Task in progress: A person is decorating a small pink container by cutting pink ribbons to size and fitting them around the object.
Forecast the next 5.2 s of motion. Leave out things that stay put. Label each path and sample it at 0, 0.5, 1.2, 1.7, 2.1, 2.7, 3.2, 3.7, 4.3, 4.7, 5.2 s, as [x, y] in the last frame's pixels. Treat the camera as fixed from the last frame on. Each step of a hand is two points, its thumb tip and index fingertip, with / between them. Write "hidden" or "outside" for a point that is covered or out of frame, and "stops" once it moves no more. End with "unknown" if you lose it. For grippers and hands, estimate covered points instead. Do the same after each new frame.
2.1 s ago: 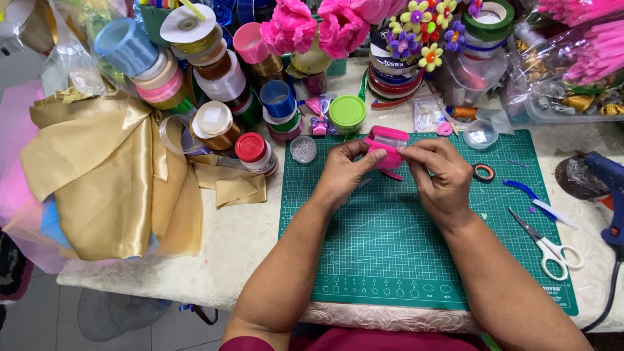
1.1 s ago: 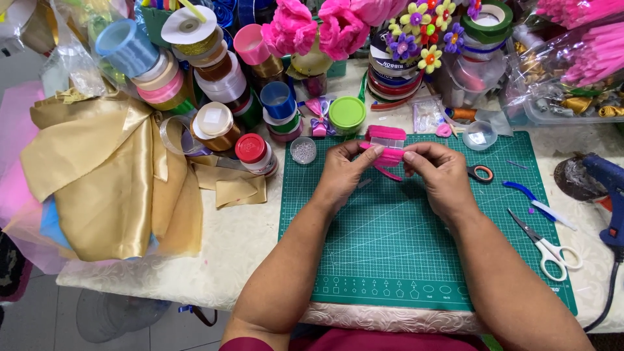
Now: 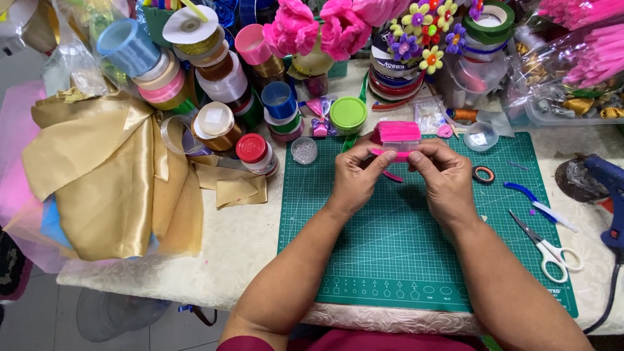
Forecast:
small pink fuzzy container: [398, 140] [406, 139] [407, 140] [396, 143] [345, 119] [384, 145] [387, 149] [388, 149] [392, 148] [397, 143] [396, 140]
short pink pipe cleaner piece: [391, 175] [391, 175] [391, 175] [391, 175] [377, 172] [390, 144] [384, 149] [386, 151] [391, 153] [398, 152] [400, 151]
left hand: [395, 154]/[393, 154] [393, 151]/[372, 147] [384, 148]/[382, 142] [387, 153]/[387, 155] [337, 124]/[341, 130] [379, 140]/[380, 141] [390, 154]/[387, 147] [387, 149]/[385, 151] [383, 146]/[385, 152] [388, 146]/[392, 149] [388, 145]/[391, 148]
right hand: [411, 154]/[408, 151] [410, 155]/[410, 160] [411, 157]/[410, 161] [407, 152]/[404, 155] [392, 176]/[393, 174] [404, 153]/[402, 146] [404, 156]/[395, 151] [404, 156]/[398, 150] [409, 155]/[405, 153] [414, 149]/[420, 151] [412, 149]/[419, 144]

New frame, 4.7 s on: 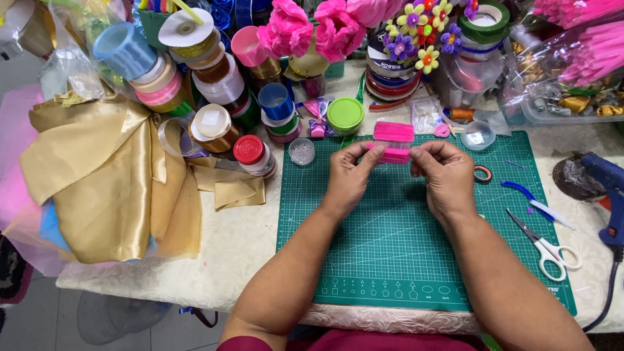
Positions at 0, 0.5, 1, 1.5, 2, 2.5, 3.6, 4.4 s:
small pink fuzzy container: [393, 142] [392, 140] [393, 139] [395, 138] [397, 139] [402, 139] [396, 140] [372, 150]
left hand: [384, 145]/[388, 148] [384, 145]/[387, 147] [397, 154]/[393, 153] [394, 154]/[392, 157] [391, 154]/[389, 158] [380, 147]/[366, 140] [384, 151]/[383, 151] [376, 165]/[373, 162]
right hand: [410, 148]/[416, 151] [408, 148]/[415, 143] [412, 148]/[419, 143] [412, 147]/[413, 141] [405, 152]/[403, 154] [408, 152]/[407, 159] [405, 151]/[404, 157] [459, 116]/[460, 112]

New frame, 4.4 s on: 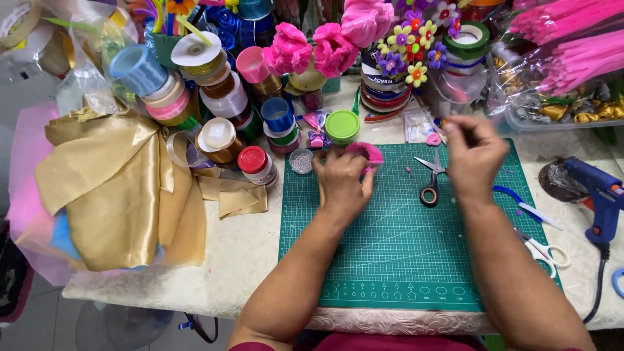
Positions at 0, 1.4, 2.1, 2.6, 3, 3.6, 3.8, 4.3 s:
bag of pink pipe cleaners: [565, 20] hidden [418, 193] [370, 227] [370, 231] [330, 180] [436, 159] [523, 37]
long pink pipe cleaner: hidden hidden hidden hidden [460, 183] [557, 310] [441, 293] [508, 123]
left hand: [370, 171]/[367, 168] [359, 145]/[386, 143] [395, 238]/[402, 205] [344, 271]/[360, 240] [342, 274]/[360, 242] [312, 258]/[318, 232] [395, 252]/[393, 174] [367, 229]/[321, 157]

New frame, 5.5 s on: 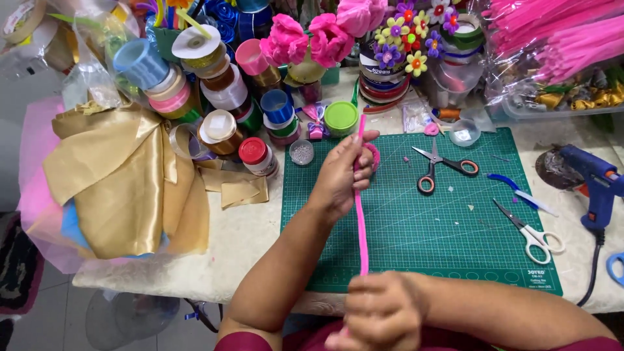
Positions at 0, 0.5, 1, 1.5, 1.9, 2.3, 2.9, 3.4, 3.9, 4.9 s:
long pink pipe cleaner: [360, 210] [386, 202] [383, 203] [418, 125] [354, 148] [334, 172] [328, 190] [335, 193] [333, 195] [337, 199]
black and orange scissors: [438, 162] [438, 162] [438, 162] [438, 162] [438, 162] [438, 162] [438, 162] [438, 162] [414, 157] [353, 171]
left hand: [359, 136]/[377, 134] [374, 153]/[388, 164] [378, 158]/[389, 170] [363, 157]/[358, 137] [336, 145]/[372, 148] [319, 138]/[352, 143] [321, 139]/[329, 155] [329, 139]/[344, 159] [326, 138]/[341, 157] [340, 142]/[355, 166]
right hand: [331, 337]/[326, 343] [396, 152]/[394, 132] [393, 154]/[387, 142] [435, 153]/[434, 152] [349, 188]/[349, 195] [331, 210]/[334, 216] [324, 224]/[328, 225] [432, 183]/[476, 182] [419, 182]/[446, 179] [384, 212]/[368, 223]

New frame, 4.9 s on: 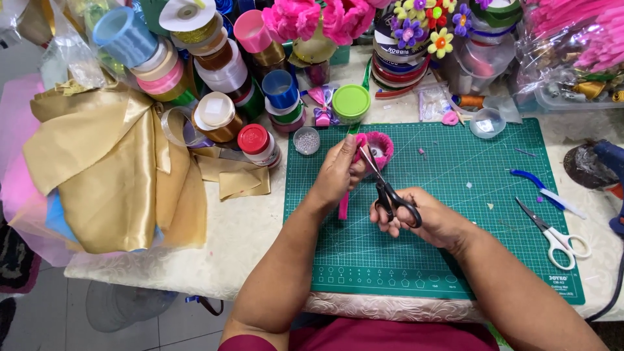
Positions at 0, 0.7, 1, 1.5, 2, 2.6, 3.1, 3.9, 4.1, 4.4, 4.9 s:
long pink pipe cleaner: [345, 195] [374, 155] [376, 158] [377, 159] [368, 194] [372, 172] [359, 164] [382, 154] [361, 157] stops
cut half of pink pipe cleaner: hidden hidden hidden hidden hidden [366, 177] [355, 171] [367, 193] [361, 195] stops
black and orange scissors: [384, 187] [392, 172] [396, 174] [399, 174] [442, 152] [449, 152] stops
left hand: [350, 132]/[366, 159] [373, 147]/[384, 173] [380, 149]/[384, 177] [380, 149]/[383, 179] [365, 140]/[377, 156] [354, 136]/[363, 140] [336, 130]/[347, 130] [372, 142]/[376, 125] [356, 134]/[354, 116] [352, 131]/[349, 122] [327, 125]/[333, 116]
right hand: [397, 213]/[377, 222] [417, 186]/[389, 209] [419, 182]/[396, 208] [418, 184]/[403, 210] [443, 174]/[461, 158] [451, 180]/[449, 175] [383, 201]/[382, 200] [406, 192]/[407, 192] [381, 198]/[380, 197] [399, 184]/[401, 181] [398, 180]/[396, 186]

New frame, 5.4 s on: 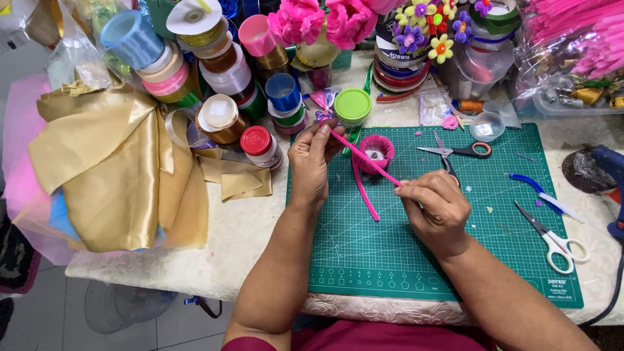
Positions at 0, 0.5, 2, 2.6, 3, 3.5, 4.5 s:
long pink pipe cleaner: [363, 156] [362, 153] [374, 179] [402, 182] [402, 180] [418, 161] [404, 164]
left hand: [327, 128]/[334, 120] [336, 130]/[337, 126] [369, 147]/[373, 130] [401, 170]/[412, 165] [401, 171]/[413, 169] [404, 177]/[404, 150] [394, 157]/[387, 134]
right hand: [398, 182]/[395, 192] [397, 182]/[400, 181] [404, 183]/[400, 177] [414, 173]/[419, 156] [413, 171]/[416, 162] [445, 157]/[446, 159] [425, 170]/[428, 173]

